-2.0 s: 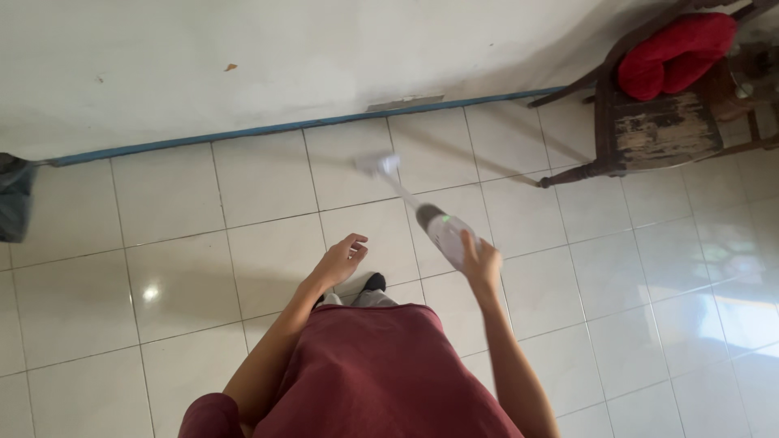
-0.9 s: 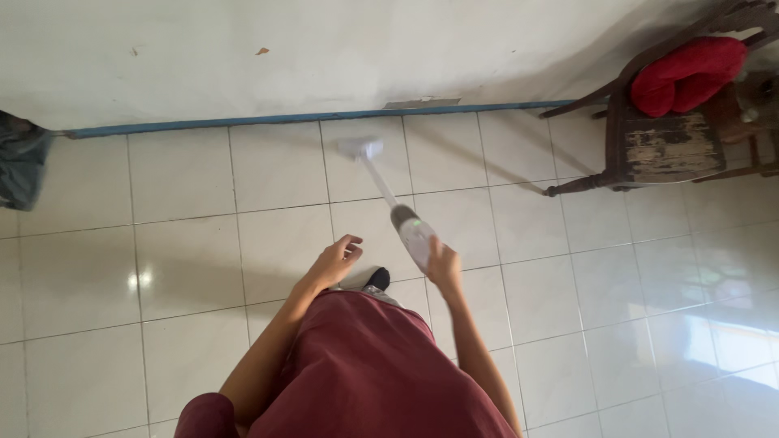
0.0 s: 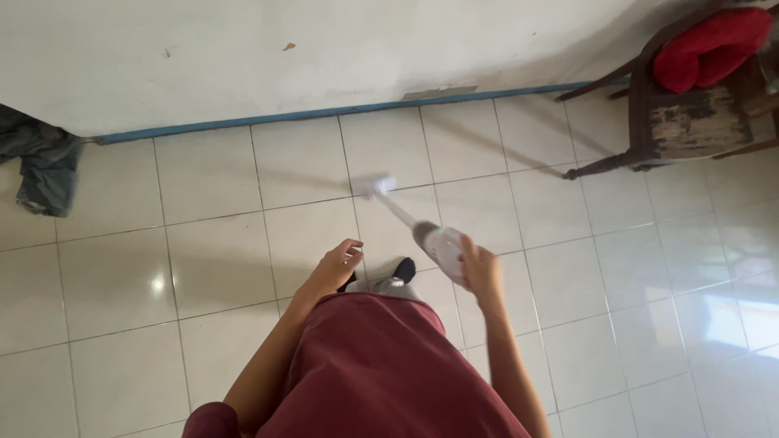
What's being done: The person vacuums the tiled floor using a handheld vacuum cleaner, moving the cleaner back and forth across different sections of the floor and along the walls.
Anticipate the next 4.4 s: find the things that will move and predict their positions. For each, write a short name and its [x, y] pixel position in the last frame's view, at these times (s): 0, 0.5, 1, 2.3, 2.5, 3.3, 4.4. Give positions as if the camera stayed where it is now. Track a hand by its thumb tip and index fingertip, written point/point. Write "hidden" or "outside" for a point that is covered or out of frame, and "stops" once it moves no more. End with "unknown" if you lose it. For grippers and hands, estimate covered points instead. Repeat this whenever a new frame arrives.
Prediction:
white handheld stick vacuum cleaner: [425, 232] [396, 208] [408, 241] [460, 264] [465, 243] [451, 239] [446, 267]
left hand: [360, 256]/[360, 247] [357, 259]/[357, 251] [368, 258]/[368, 249] [378, 228]/[378, 220] [384, 224]/[385, 217] [385, 225]/[387, 221] [394, 253]/[396, 248]
right hand: [466, 240]/[458, 259] [416, 236]/[414, 255] [438, 261]/[438, 278] [496, 280]/[483, 299] [491, 273]/[477, 285] [457, 269]/[439, 275] [455, 296]/[438, 303]

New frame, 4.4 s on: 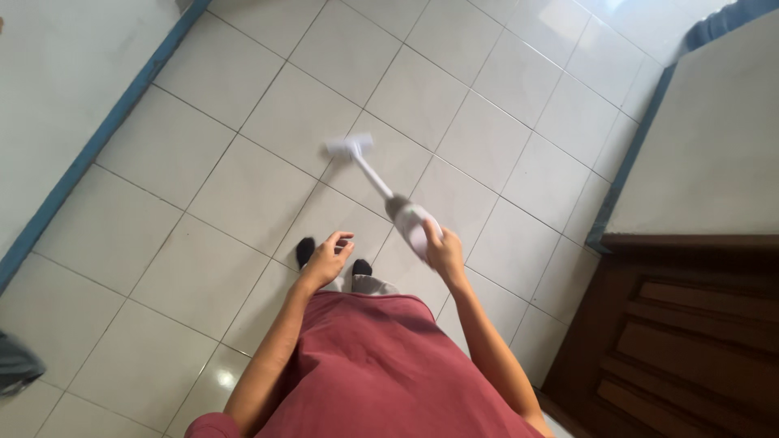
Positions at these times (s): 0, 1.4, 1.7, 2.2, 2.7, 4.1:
white handheld stick vacuum cleaner: [398, 207] [423, 189] [418, 248] [453, 214] [444, 229] [479, 277]
left hand: [352, 245]/[351, 236] [351, 225]/[353, 218] [338, 225]/[342, 218] [363, 217]/[368, 210] [368, 219]/[371, 213] [411, 242]/[411, 236]
right hand: [428, 222]/[424, 236] [436, 212]/[433, 222] [443, 267]/[428, 285] [468, 238]/[454, 248] [454, 258]/[436, 268] [492, 302]/[477, 309]

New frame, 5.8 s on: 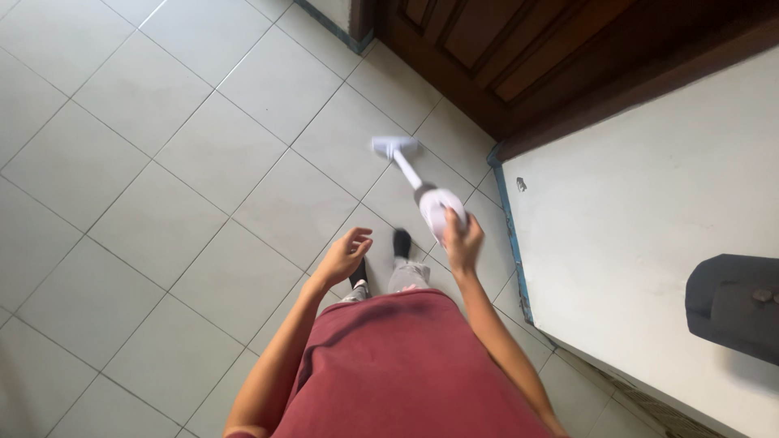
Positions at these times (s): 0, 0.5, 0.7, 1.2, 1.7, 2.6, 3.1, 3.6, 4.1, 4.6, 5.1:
white handheld stick vacuum cleaner: [426, 195] [375, 134] [369, 124] [401, 165] [423, 136] [454, 178] [483, 178] [478, 202] [480, 259] [496, 235] [491, 276]
left hand: [370, 242]/[370, 232] [333, 229]/[332, 220] [335, 221]/[334, 211] [344, 208]/[344, 199] [353, 212]/[354, 203] [377, 219]/[378, 210] [400, 229]/[399, 220] [398, 235]/[398, 226] [384, 249]/[387, 238] [431, 278]/[434, 265] [407, 311]/[408, 299]
right hand: [451, 211]/[448, 215] [376, 162]/[370, 164] [360, 143]/[356, 152] [416, 180]/[412, 193] [430, 150]/[430, 162] [471, 184]/[467, 195] [491, 200]/[484, 209] [492, 227]/[484, 234] [488, 299]/[512, 286] [501, 267]/[514, 251] [501, 309]/[516, 295]

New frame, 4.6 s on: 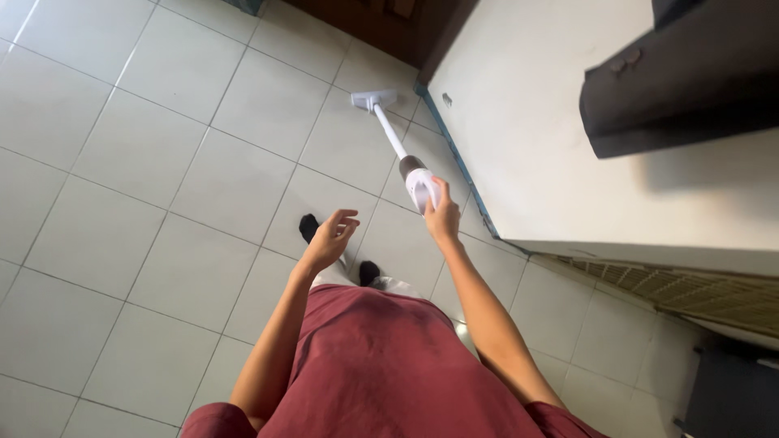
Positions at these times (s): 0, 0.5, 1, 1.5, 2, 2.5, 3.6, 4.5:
white handheld stick vacuum cleaner: [411, 167] [414, 207] [395, 252] [376, 189] [371, 228] [358, 237] [391, 225] [355, 219]
left hand: [353, 225]/[355, 212] [341, 264]/[342, 254] [312, 281]/[314, 269] [322, 276]/[325, 265] [318, 274]/[321, 262] [278, 278]/[281, 265] [348, 283]/[347, 270] [345, 308]/[343, 297]
right hand: [427, 197]/[433, 177] [433, 236]/[443, 219] [436, 276]/[435, 251] [392, 223]/[398, 200] [402, 255]/[403, 233] [397, 258]/[396, 234] [427, 251]/[423, 229] [382, 252]/[387, 247]

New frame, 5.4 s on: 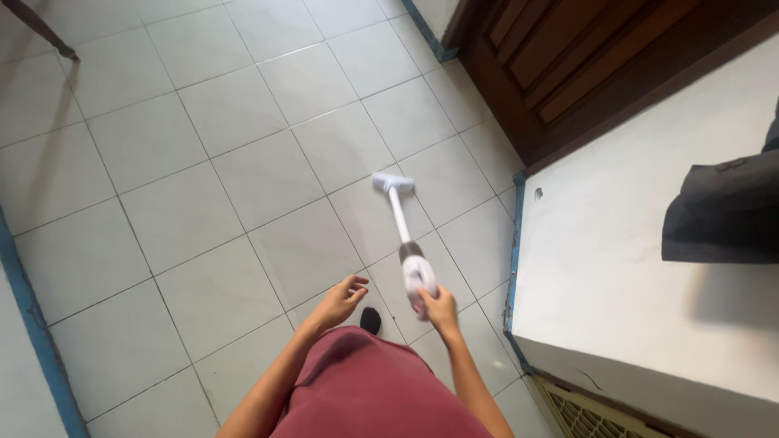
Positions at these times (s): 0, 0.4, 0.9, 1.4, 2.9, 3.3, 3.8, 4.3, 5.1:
white handheld stick vacuum cleaner: [410, 252] [413, 262] [396, 288] [371, 264] [369, 298] [420, 326] [360, 307] [331, 329] [285, 363]
left hand: [363, 289]/[366, 282] [357, 297]/[359, 289] [340, 307]/[341, 298] [339, 331]/[341, 321] [370, 349]/[369, 338] [373, 354]/[368, 342] [366, 362]/[361, 351] [324, 394]/[320, 381] [305, 413]/[301, 401]
right hand: [419, 286]/[421, 288] [436, 286]/[442, 292] [417, 314]/[419, 316] [382, 297]/[385, 300] [402, 315]/[408, 310] [458, 322]/[462, 319] [395, 317]/[385, 310] [363, 326]/[369, 321] [319, 363]/[332, 354]

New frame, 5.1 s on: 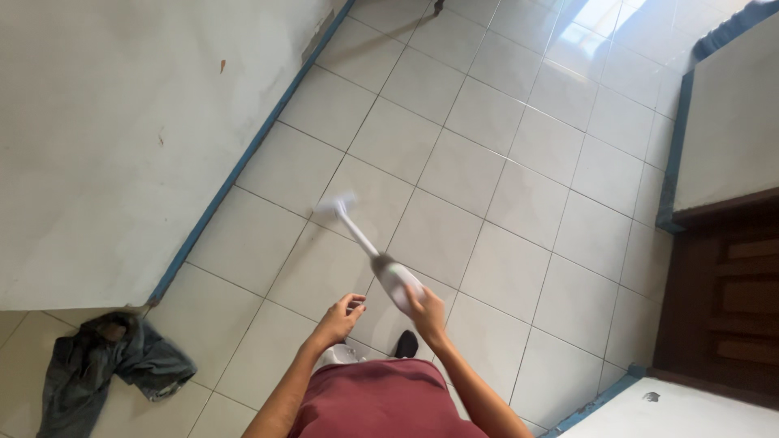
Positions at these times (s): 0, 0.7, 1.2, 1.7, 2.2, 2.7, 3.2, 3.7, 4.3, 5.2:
white handheld stick vacuum cleaner: [383, 264] [381, 261] [375, 229] [366, 225] [397, 263] [345, 251] [344, 249] [347, 250] [351, 265] [338, 231]
left hand: [362, 307]/[362, 300] [336, 298]/[335, 290] [342, 298]/[340, 291] [373, 294]/[370, 287] [383, 308]/[378, 301] [388, 315]/[381, 308] [372, 315]/[368, 308] [366, 310]/[361, 303] [354, 312]/[351, 304] [346, 316]/[343, 307]
right hand: [407, 286]/[411, 293] [413, 273]/[422, 276] [411, 252]/[417, 234] [401, 239]/[390, 220] [436, 243]/[414, 234] [379, 247]/[358, 236] [367, 247]/[360, 237] [371, 243]/[365, 232] [373, 255]/[370, 243] [363, 233]/[357, 220]

